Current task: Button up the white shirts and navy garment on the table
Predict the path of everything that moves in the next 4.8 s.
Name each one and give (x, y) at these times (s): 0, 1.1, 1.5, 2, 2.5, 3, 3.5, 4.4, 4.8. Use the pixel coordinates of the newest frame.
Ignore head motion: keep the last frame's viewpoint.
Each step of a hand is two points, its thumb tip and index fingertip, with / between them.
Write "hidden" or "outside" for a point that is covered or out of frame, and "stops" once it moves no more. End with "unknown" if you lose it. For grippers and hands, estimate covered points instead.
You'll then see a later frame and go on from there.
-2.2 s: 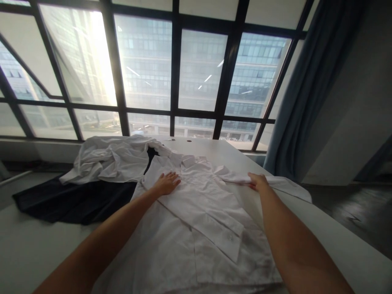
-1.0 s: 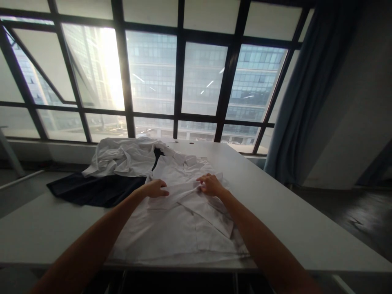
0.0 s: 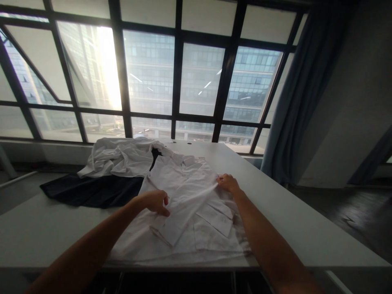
white collared shirt: (184, 203) (183, 202) (183, 201) (182, 201) (184, 203) (184, 203) (184, 197) (183, 192) (186, 195)
left hand: (167, 216)/(166, 206) (150, 210)/(153, 203) (153, 217)/(165, 200) (152, 210)/(154, 203) (158, 172)/(158, 171) (160, 162)/(156, 166) (162, 155)/(161, 155) (183, 180)/(185, 175) (181, 191)/(183, 182)
right hand: (217, 179)/(218, 180) (221, 178)/(218, 177) (223, 179)/(221, 176) (223, 177)/(222, 178) (216, 172)/(216, 172) (210, 177)/(216, 176) (203, 161)/(203, 161) (209, 171)/(209, 168) (214, 174)/(218, 172)

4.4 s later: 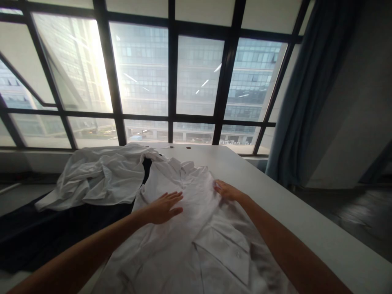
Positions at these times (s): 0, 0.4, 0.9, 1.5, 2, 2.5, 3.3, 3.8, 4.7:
white collared shirt: (183, 220) (186, 225) (184, 228) (185, 224) (187, 224) (188, 224) (189, 230) (194, 236) (203, 236)
left hand: (181, 208)/(183, 197) (179, 227)/(182, 209) (174, 212)/(175, 198) (153, 202)/(148, 192) (151, 202)/(146, 193) (150, 204)/(147, 194) (141, 225)/(131, 222) (144, 242)/(145, 229) (183, 225)/(183, 210)
right hand: (215, 187)/(213, 182) (221, 193)/(225, 187) (206, 202)/(209, 191) (220, 199)/(224, 191) (229, 207)/(234, 198) (238, 221)/(245, 219) (252, 237)/(259, 234) (243, 228)/(247, 226) (244, 230)/(246, 227)

